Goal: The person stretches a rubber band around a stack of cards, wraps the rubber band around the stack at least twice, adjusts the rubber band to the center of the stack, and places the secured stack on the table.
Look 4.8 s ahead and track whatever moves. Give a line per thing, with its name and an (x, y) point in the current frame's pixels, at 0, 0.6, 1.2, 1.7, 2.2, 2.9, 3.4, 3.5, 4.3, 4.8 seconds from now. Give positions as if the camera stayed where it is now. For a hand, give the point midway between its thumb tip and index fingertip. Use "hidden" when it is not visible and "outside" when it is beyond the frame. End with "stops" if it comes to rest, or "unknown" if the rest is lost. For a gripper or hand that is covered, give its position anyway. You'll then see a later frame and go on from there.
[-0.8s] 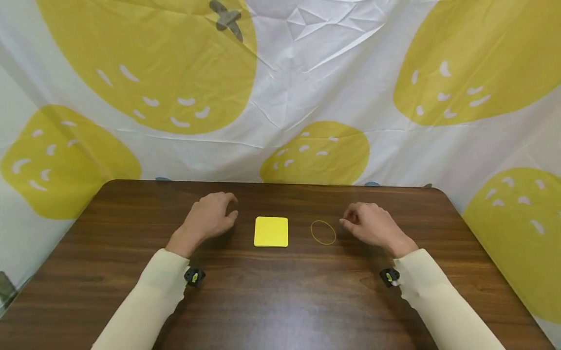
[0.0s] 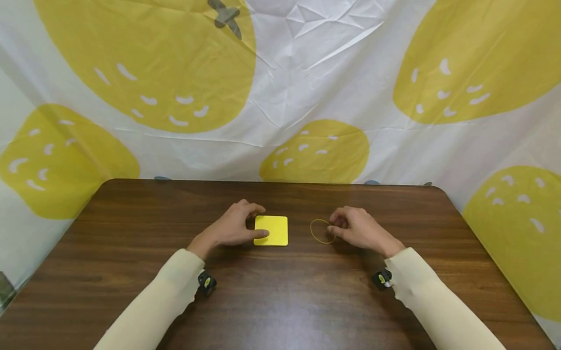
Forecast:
stack of yellow cards: (271, 230) (271, 230) (271, 230) (271, 230) (271, 231) (270, 224) (272, 227) (272, 228) (273, 226) (272, 204)
yellow rubber band: (323, 231) (323, 231) (323, 231) (322, 231) (323, 232) (326, 232) (327, 232) (327, 231) (338, 211) (335, 202)
left hand: (270, 220) (269, 226) (269, 228) (268, 228) (269, 228) (267, 218) (269, 218) (269, 219) (272, 220) (270, 200)
right hand: (330, 223) (328, 222) (323, 219) (323, 219) (324, 218) (324, 222) (326, 219) (326, 218) (331, 202) (327, 199)

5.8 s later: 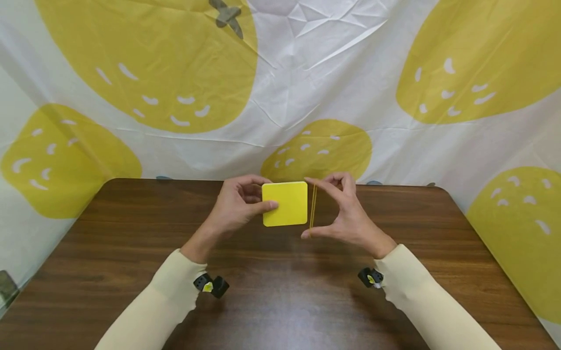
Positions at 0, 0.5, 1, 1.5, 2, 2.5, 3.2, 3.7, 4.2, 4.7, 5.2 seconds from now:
stack of yellow cards: (285, 204) (286, 209) (290, 213) (283, 194) (272, 175) (272, 169) (276, 182) (292, 214) (295, 210) (297, 206) (297, 201)
yellow rubber band: (313, 209) (310, 212) (306, 214) (299, 212) (293, 212) (302, 207) (302, 195) (312, 215) (311, 212) (312, 207) (311, 202)
left hand: (279, 196) (281, 200) (284, 202) (275, 185) (266, 170) (265, 164) (269, 176) (286, 207) (289, 203) (290, 199) (289, 191)
right hand: (306, 206) (303, 211) (298, 216) (294, 231) (295, 254) (313, 225) (311, 207) (309, 201) (314, 195) (316, 191) (319, 189)

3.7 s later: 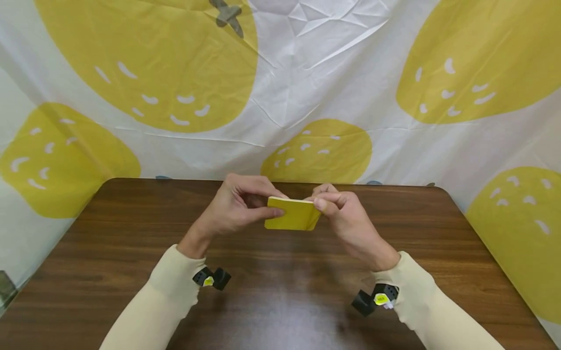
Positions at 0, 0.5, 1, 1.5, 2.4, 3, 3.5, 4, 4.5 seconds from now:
stack of yellow cards: (293, 214) (296, 210) (297, 206) (297, 201) (299, 204) (300, 205) (302, 208) (301, 207) (303, 203)
yellow rubber band: (313, 215) (312, 212) (312, 207) (311, 202) (313, 205) (313, 207) (313, 210) (314, 208) (314, 204)
left hand: (286, 207) (290, 204) (290, 199) (289, 191) (287, 190) (289, 191) (292, 192) stops
right hand: (309, 201) (314, 195) (317, 191) (319, 189) (320, 192) (316, 193) (314, 195) (318, 193) (314, 190)

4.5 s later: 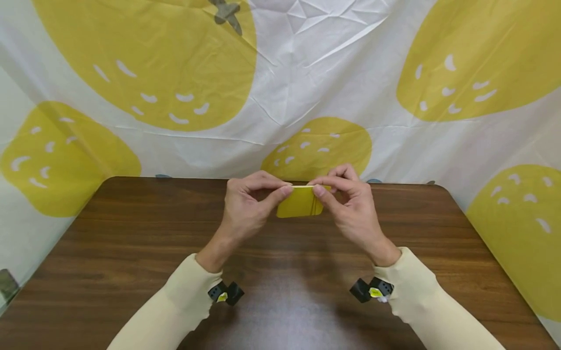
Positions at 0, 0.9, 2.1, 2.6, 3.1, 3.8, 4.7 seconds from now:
stack of yellow cards: (302, 201) (305, 205) (307, 204) (304, 203) (301, 200) (292, 182) (302, 170)
yellow rubber band: (314, 202) (314, 206) (313, 206) (310, 205) (306, 200) (297, 181) (307, 170)
left hand: (294, 188) (294, 190) (295, 187) (292, 186) (287, 181) (276, 163) (285, 161)
right hand: (314, 188) (315, 190) (308, 188) (307, 186) (312, 189) (309, 205) (313, 192)

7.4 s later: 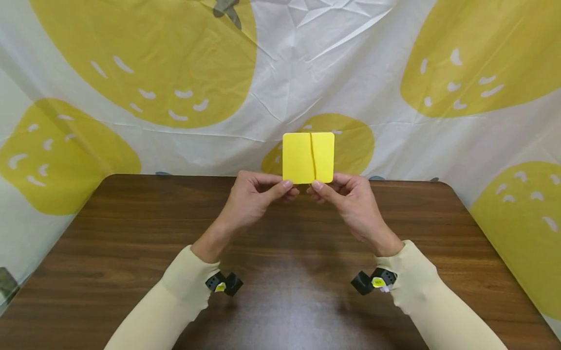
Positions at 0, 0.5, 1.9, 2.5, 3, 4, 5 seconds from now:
stack of yellow cards: (309, 157) (308, 160) (309, 161) (309, 161) (311, 162) (306, 164) (305, 172)
yellow rubber band: (313, 157) (312, 159) (310, 160) (310, 161) (311, 162) (306, 164) (305, 172)
left hand: (296, 185) (296, 186) (295, 188) (297, 189) (297, 189) (292, 189) (291, 197)

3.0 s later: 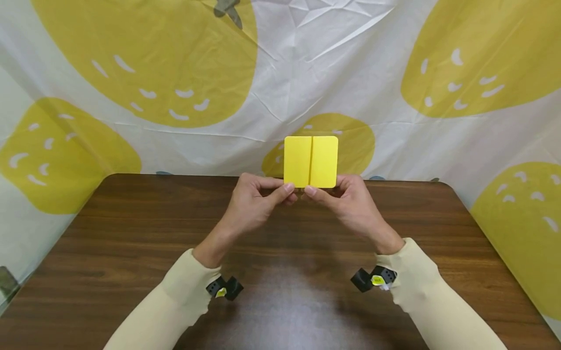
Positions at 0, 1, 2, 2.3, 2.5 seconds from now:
stack of yellow cards: (311, 161) (306, 163) (306, 172) (305, 176) (301, 179)
yellow rubber band: (311, 161) (306, 163) (306, 172) (305, 176) (301, 179)
left hand: (297, 188) (293, 189) (292, 197) (289, 185) (289, 177)
right hand: (307, 186) (312, 187) (323, 177) (322, 179) (319, 181)

